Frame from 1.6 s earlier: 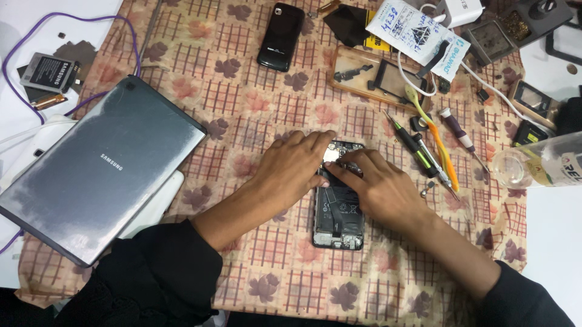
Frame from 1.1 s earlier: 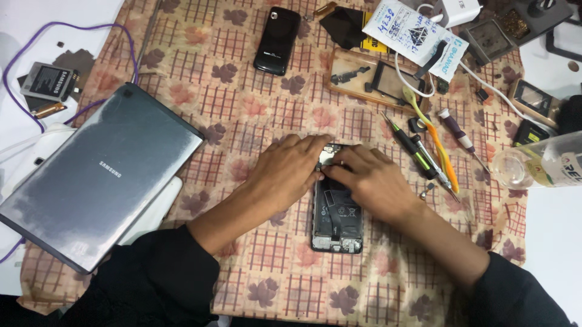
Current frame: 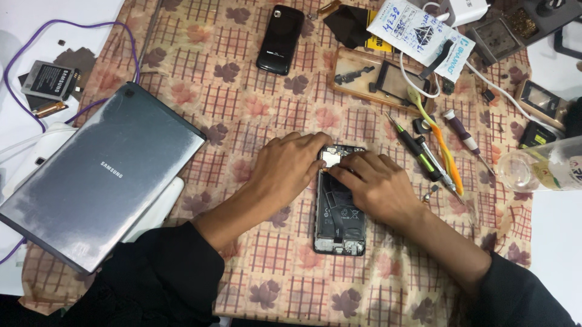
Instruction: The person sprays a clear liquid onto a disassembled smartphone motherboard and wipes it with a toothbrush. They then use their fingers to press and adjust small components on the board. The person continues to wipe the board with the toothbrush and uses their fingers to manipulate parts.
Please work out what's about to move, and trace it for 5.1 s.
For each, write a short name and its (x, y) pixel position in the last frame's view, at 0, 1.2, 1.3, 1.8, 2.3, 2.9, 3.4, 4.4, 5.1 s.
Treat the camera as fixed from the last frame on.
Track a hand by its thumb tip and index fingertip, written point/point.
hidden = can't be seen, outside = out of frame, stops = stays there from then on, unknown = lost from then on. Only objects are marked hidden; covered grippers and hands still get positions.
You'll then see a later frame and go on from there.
right hand: (359, 179)/(334, 169) (358, 179)/(337, 168) (358, 179)/(337, 168) (362, 192)/(336, 171) (350, 187)/(337, 170) (363, 179)/(336, 173) (365, 175)/(329, 175) (357, 186)/(330, 171) (349, 182)/(329, 169)

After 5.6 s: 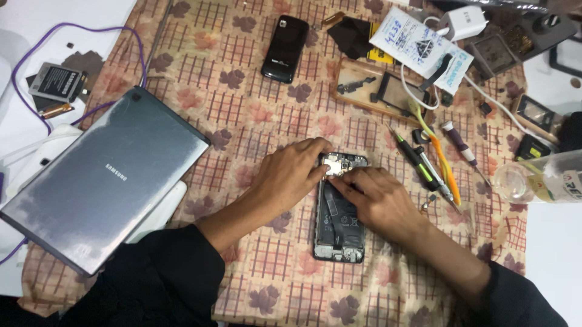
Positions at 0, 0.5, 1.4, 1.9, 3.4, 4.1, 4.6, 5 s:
left hand: (325, 170)/(326, 150) (325, 172)/(326, 150) (322, 177)/(325, 148) (321, 180)/(325, 150) (329, 176)/(328, 169) stops
right hand: (360, 187)/(331, 178) (364, 193)/(337, 181) (352, 198)/(333, 179) (366, 184)/(338, 180) (388, 182)/(377, 174) (364, 193)/(330, 190) (359, 184)/(340, 179) (349, 194)/(341, 181)

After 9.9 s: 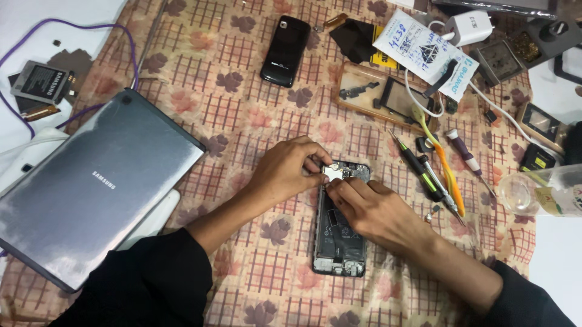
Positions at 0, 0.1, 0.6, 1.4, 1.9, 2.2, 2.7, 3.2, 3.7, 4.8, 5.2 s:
left hand: (323, 181)/(324, 167) (322, 181)/(324, 168) (322, 181)/(324, 168) (323, 185)/(323, 169) (324, 186)/(324, 168) (322, 188)/(323, 168) (326, 184)/(325, 167) (324, 186)/(322, 167) (323, 187)/(323, 167) (328, 191)/(325, 159) (326, 192)/(326, 157)
right hand: (353, 199)/(336, 187) (352, 199)/(335, 187) (348, 197)/(341, 192) (354, 197)/(339, 191) (338, 193)/(340, 188) (339, 192)/(341, 186) (330, 204)/(338, 187) (331, 204)/(339, 187) (336, 200)/(337, 188) (354, 192)/(340, 186) (351, 174)/(346, 168)

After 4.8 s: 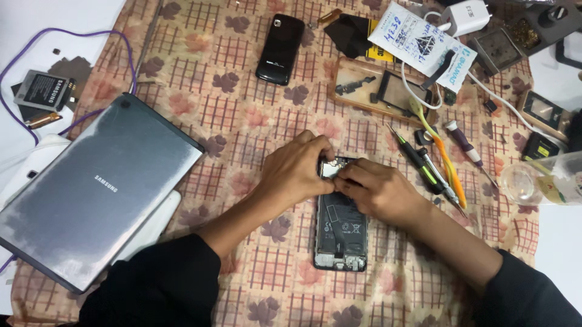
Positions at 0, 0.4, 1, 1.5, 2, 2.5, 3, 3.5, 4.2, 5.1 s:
left hand: (327, 189)/(324, 157) (325, 190)/(324, 155) (324, 189)/(328, 145) (327, 187)/(331, 147) (326, 188)/(330, 147) (322, 189)/(328, 149) (322, 187)/(329, 151) stops
right hand: (354, 189)/(340, 184) (350, 172)/(346, 166) (342, 184)/(340, 176) (343, 182)/(343, 183) (346, 186)/(343, 182) (340, 185)/(340, 178) (342, 186)/(342, 179) (340, 187)/(340, 181) (339, 188)/(340, 181) (331, 203)/(342, 178)

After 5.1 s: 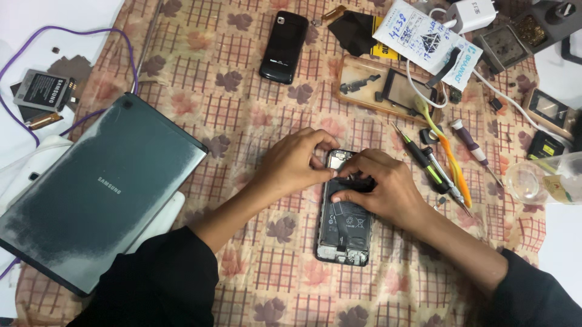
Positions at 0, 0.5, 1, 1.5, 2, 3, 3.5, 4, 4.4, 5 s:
right hand: (335, 200)/(346, 174) (335, 199)/(345, 173) (336, 198)/(349, 173) (335, 197)/(349, 173) (335, 198)/(349, 173) (335, 200)/(346, 176) (338, 201)/(339, 178) (338, 203)/(335, 181) (337, 200)/(336, 182) (346, 179)/(339, 167)

